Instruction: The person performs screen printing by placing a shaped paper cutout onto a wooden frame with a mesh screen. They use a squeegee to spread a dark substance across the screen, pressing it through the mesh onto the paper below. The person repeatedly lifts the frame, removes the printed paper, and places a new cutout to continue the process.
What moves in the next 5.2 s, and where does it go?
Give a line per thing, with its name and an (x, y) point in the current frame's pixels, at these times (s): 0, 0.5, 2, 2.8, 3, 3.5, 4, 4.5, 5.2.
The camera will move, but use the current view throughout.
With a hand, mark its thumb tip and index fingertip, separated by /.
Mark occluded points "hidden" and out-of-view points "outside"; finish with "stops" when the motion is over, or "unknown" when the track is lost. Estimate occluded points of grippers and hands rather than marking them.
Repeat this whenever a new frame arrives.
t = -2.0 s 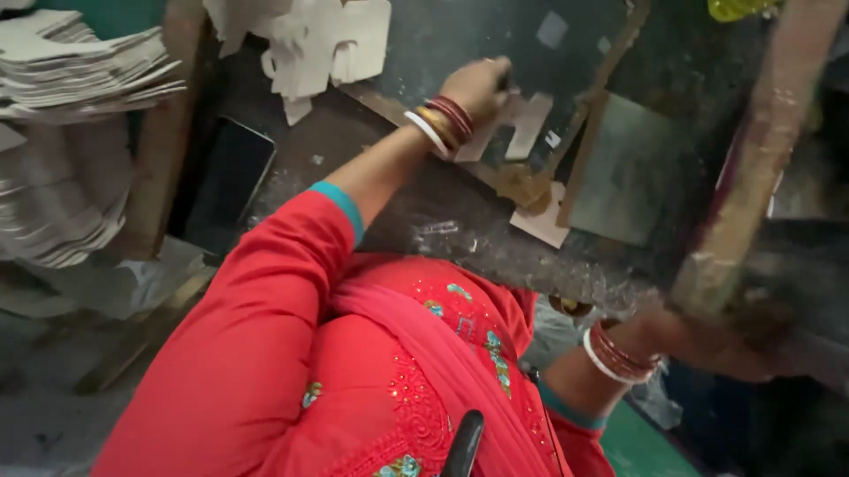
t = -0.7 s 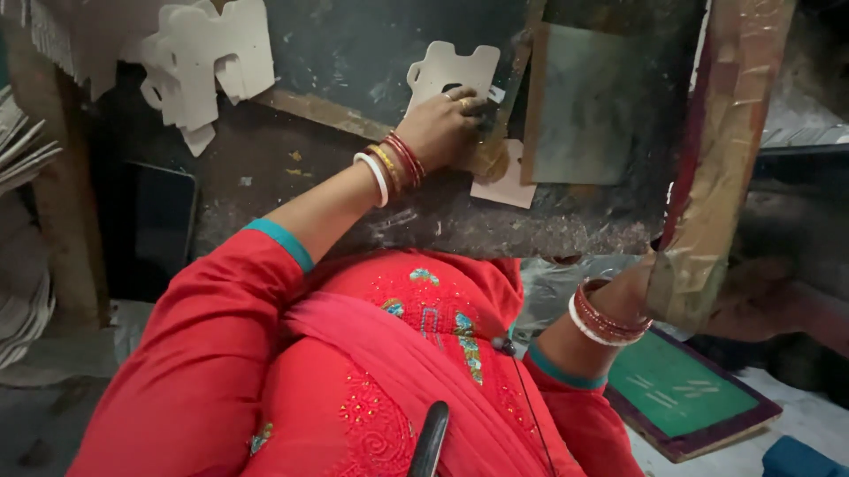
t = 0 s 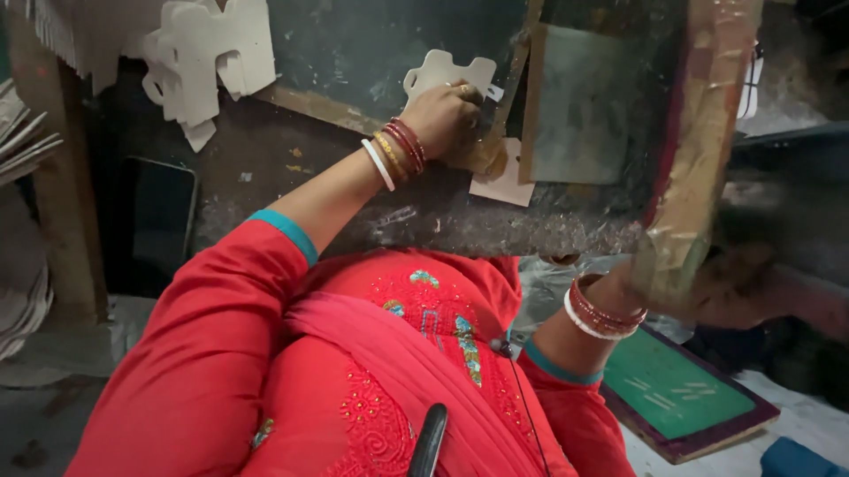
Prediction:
wooden mesh screen frame: (700, 139) (530, 89) (644, 80) (727, 53) (676, 82) (678, 120) (547, 82) (509, 90) (527, 102)
metal-handled squeegee: (789, 232) (459, 168) (741, 178) (784, 224) (768, 198) (782, 222) (520, 158) (448, 165) (450, 94)
white paper cutout: (220, 42) (220, 42) (220, 42) (235, 34) (371, 72) (437, 82) (406, 91) hidden hidden
left hand: (469, 125)/(476, 122) (389, 193)/(392, 186) (422, 59)/(409, 51) (281, 61)/(277, 60) (400, 114)/(399, 103) (450, 127)/(466, 121) (413, 167)/(428, 169) (397, 187)/(349, 160) (418, 102)/(423, 100)
right hand: (665, 225)/(697, 217) (485, 189)/(490, 162) (700, 215)/(746, 214) (732, 250)/(793, 263) (739, 245)/(794, 255) (736, 236)/(787, 231) (552, 184)/(562, 167) (482, 190)/(469, 168) (473, 137)/(455, 103)

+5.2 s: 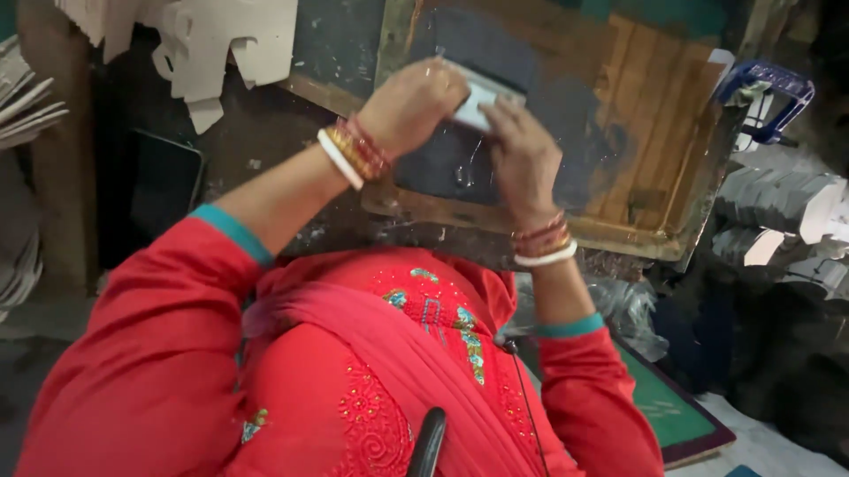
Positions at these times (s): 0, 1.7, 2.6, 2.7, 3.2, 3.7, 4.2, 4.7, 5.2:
wooden mesh screen frame: (557, 113) (672, 88) (664, 132) (669, 135) (656, 135) (543, 105) (539, 117) (539, 117) (531, 125)
metal-handled squeegee: (480, 97) (781, 233) (779, 224) (785, 228) (780, 207) (523, 147) (465, 116) (458, 126) (464, 172)
white paper cutout: (239, 29) hidden (457, 64) (455, 70) (453, 84) hidden hidden hidden hidden
right hand: (498, 142)/(486, 107) (704, 266)/(771, 274) (750, 271)/(788, 268) (757, 271)/(798, 263) (749, 258)/(791, 254) (539, 180)/(544, 162) (484, 135)/(477, 113) (481, 165)/(466, 135) (489, 207)/(486, 186)

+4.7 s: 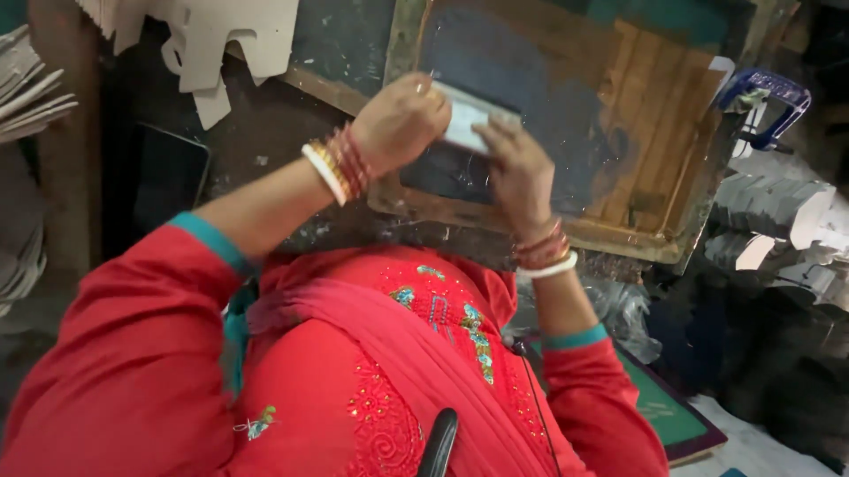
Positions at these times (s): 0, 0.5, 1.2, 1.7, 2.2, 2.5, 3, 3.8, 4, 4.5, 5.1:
wooden mesh screen frame: (564, 113) (551, 114) (640, 102) (718, 67) (699, 106) (700, 135) (691, 145) (553, 81) (553, 81) (553, 81) (546, 100)
metal-handled squeegee: (471, 117) (476, 163) (729, 189) (775, 222) (774, 221) (783, 219) (783, 228) (465, 124) (440, 164) (467, 74) (470, 150)
white paper cutout: (239, 20) (239, 20) (239, 20) outside (328, 40) (458, 39) (454, 65) hidden hidden hidden hidden
left hand: (440, 123)/(436, 121) (404, 193)/(392, 144) (452, 54)/(442, 38) outside (340, 80)/(348, 75) (458, 97)/(479, 78) (457, 118)/(481, 112) (395, 135)/(350, 134) (437, 145)/(420, 118) (444, 93)/(444, 96) (387, 163)/(372, 121)
right hand: (493, 157)/(480, 125) (500, 199)/(497, 177) (677, 234)/(714, 227) (656, 232)/(727, 250) (659, 233)/(727, 255) (683, 256)/(743, 281) (738, 268)/(729, 260) (497, 158)/(483, 134) (481, 177)/(468, 152) (486, 117)/(474, 84) (492, 190)/(490, 166)

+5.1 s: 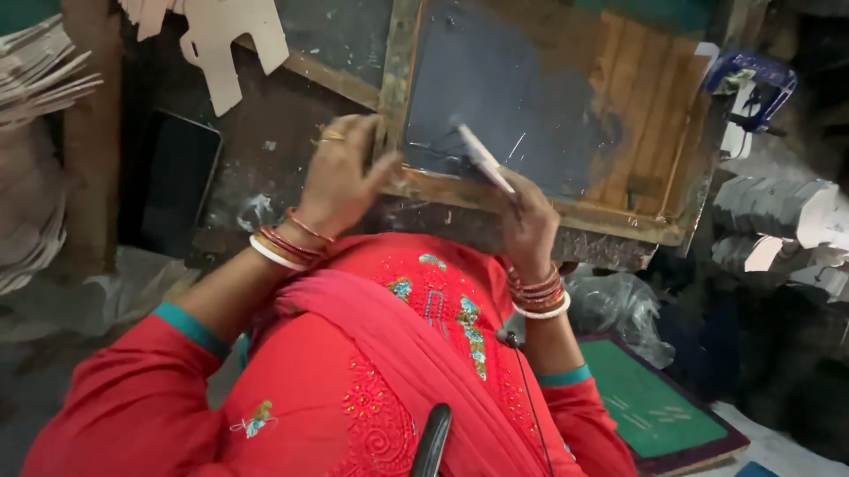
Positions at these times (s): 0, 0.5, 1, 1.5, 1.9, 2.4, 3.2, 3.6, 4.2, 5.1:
wooden mesh screen frame: (557, 106) (624, 103) (688, 124) (690, 144) (741, 141) (715, 157) (558, 95) (556, 92) (561, 92) (564, 103)
metal-handled squeegee: (483, 156) (684, 164) (801, 209) (799, 235) (792, 245) (792, 231) (539, 139) (465, 123) (461, 164) (475, 125)
white paper cutout: (231, 29) (231, 29) (231, 29) (249, 21) (401, 79) (490, 64) hidden hidden hidden hidden
left hand: (403, 169)/(390, 129) (453, 111)/(462, 75) (465, 33)/(454, 19) (285, 87)/(268, 49) (414, 122)/(419, 110) (475, 124)/(502, 117) (405, 196)/(367, 170) (408, 202)/(366, 170) (410, 203)/(369, 173) (444, 147)/(455, 131)
right hand: (504, 195)/(502, 172) (666, 228)/(670, 200) (736, 248)/(773, 242) (730, 266)/(780, 283) (718, 298)/(792, 304) (728, 266)/(788, 293) (550, 160)/(555, 142) (491, 145)/(478, 117) (479, 182)/(457, 159) (484, 157)/(469, 126)

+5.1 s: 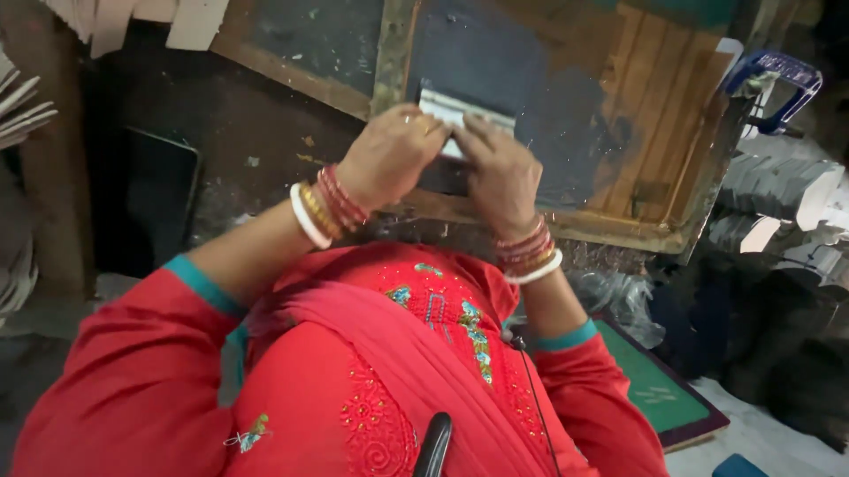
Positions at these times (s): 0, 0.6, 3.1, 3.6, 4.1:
wooden mesh screen frame: (557, 99) (556, 99) (732, 42) (731, 60) (707, 106)
metal-handled squeegee: (464, 123) (493, 154) (787, 199) (805, 205) (813, 198)
white paper cutout: hidden hidden hidden outside (477, 16)
left hand: (432, 147)/(443, 130) (380, 168)/(362, 132) outside (386, 6)/outside (491, 93)/(505, 61)
right hand: (474, 155)/(457, 123) (503, 193)/(507, 172) (747, 214)/(796, 212) (773, 224)/(815, 224) (730, 216)/(802, 221)

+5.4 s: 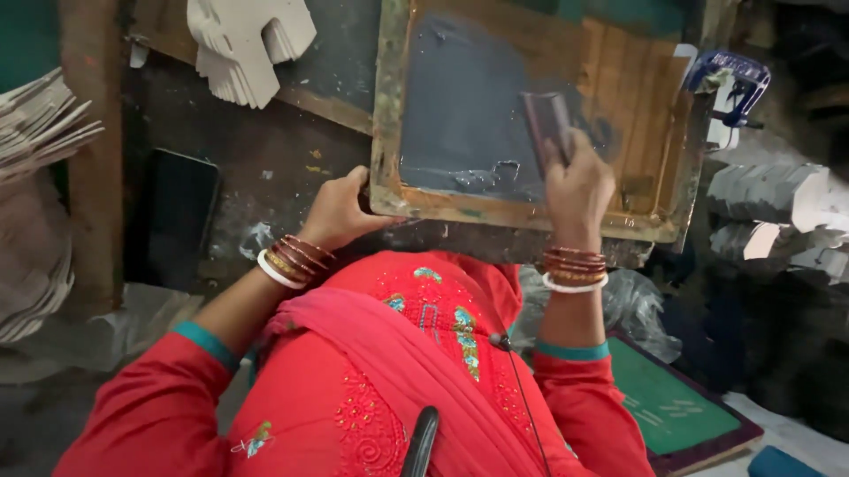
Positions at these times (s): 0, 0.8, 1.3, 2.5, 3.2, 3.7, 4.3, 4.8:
wooden mesh screen frame: (544, 99) (540, 97) (535, 94) (542, 113) (539, 109) (542, 113) (551, 107) (563, 116)
metal-handled squeegee: (547, 129) (504, 50) (464, 36) (458, 159) (541, 164) (468, 69) (455, 167) (500, 198)
left hand: (403, 220)/(372, 187) (399, 222)/(368, 193) (398, 222)/(371, 189) (398, 220)/(371, 191) (402, 216)/(370, 190) (398, 222)/(360, 193) (401, 227)/(362, 198) (426, 239)/(421, 202)
right hand: (551, 142)/(564, 132) (498, 80)/(514, 72) (464, 60)/(475, 49) (482, 170)/(455, 167) (571, 175)/(544, 173) (483, 82)/(478, 60) (468, 195)/(451, 166) (486, 215)/(510, 199)

